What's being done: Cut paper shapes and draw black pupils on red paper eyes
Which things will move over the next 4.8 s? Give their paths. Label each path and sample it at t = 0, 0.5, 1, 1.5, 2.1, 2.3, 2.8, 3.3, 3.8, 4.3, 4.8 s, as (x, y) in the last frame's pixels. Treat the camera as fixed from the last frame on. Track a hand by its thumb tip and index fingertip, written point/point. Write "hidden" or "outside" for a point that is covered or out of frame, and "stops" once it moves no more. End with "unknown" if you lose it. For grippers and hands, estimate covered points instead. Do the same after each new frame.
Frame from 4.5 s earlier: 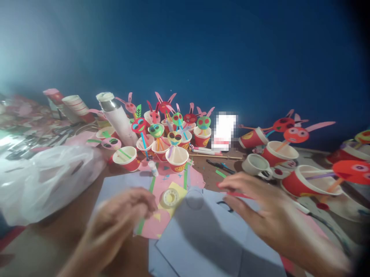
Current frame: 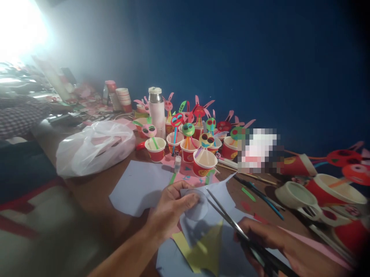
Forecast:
light blue paper with a traced circle: (203, 208) (209, 213) (209, 215) stops
black-handled scissors: (243, 235) (236, 236) (233, 235) (231, 234) (230, 233) (231, 233) (230, 233) (233, 231) (230, 233) stops
left hand: (202, 196)/(192, 195) (208, 205)/(203, 206) (211, 207)/(206, 209) (212, 208)/(206, 211) (210, 207)/(206, 211) (210, 208)/(205, 211) (208, 209)/(206, 210) (210, 209)/(204, 217) (209, 211)/(203, 218) (208, 211)/(205, 215) (209, 210)/(206, 215)
right hand: (253, 270)/(230, 241) outside/(237, 257) (245, 268)/(229, 252) (243, 264)/(230, 252) (243, 263)/(228, 249) (240, 266)/(228, 248) (235, 270)/(227, 248) (242, 261)/(224, 238) (242, 267)/(223, 239) (249, 268)/(222, 238) (241, 265)/(224, 238)

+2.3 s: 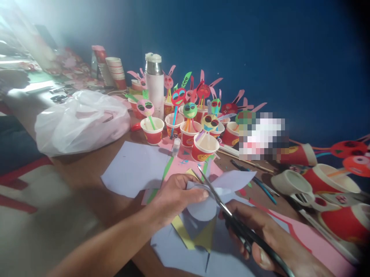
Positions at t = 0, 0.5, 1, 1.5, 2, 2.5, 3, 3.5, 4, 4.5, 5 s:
light blue paper with a traced circle: (208, 201) (207, 202) (209, 200) (206, 202) (205, 202) (206, 201) (221, 185) (234, 169) (233, 170) (234, 175) (231, 176)
black-handled scissors: (230, 217) (230, 217) (233, 216) (229, 217) (229, 217) (230, 218) (241, 202) (250, 188) (247, 193) (250, 195) (247, 197)
left hand: (211, 192)/(204, 196) (209, 193)/(206, 194) (211, 193)/(203, 201) (209, 195)/(202, 202) (208, 196)/(204, 200) (210, 195)/(206, 199) (227, 173)/(221, 187) (243, 159)/(232, 167) (246, 165)/(237, 171) (247, 173)/(241, 179) (246, 174)/(238, 177)
right hand: (240, 250)/(225, 230) (236, 255)/(225, 230) (244, 247)/(221, 220) (243, 251)/(220, 222) (251, 254)/(219, 220) (240, 249)/(220, 221) (270, 243)/(228, 208) (270, 215)/(234, 192) (267, 223)/(231, 198) (272, 225)/(235, 205) (261, 224)/(232, 203)

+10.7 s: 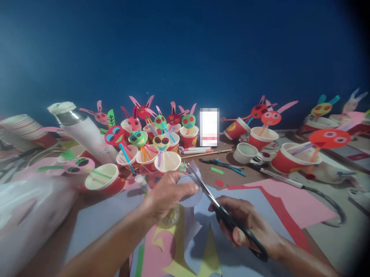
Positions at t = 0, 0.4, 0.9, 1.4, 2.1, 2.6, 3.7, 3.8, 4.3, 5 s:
left hand: (200, 188)/(200, 188) (201, 185)/(200, 189) (199, 180)/(198, 183) (200, 182)/(200, 186) (198, 183)/(198, 187) (200, 188)/(197, 190) (199, 180)/(198, 185) (198, 180)/(198, 185) (199, 184)/(197, 188) (198, 185)/(196, 187)
right hand: (233, 239)/(212, 217) (230, 237)/(211, 213) (234, 234)/(212, 214) (232, 233)/(212, 214) (232, 232)/(211, 212) (232, 234)/(211, 217) (230, 228)/(212, 211) (231, 229)/(212, 211) (229, 232)/(211, 213) (229, 234)/(211, 215)

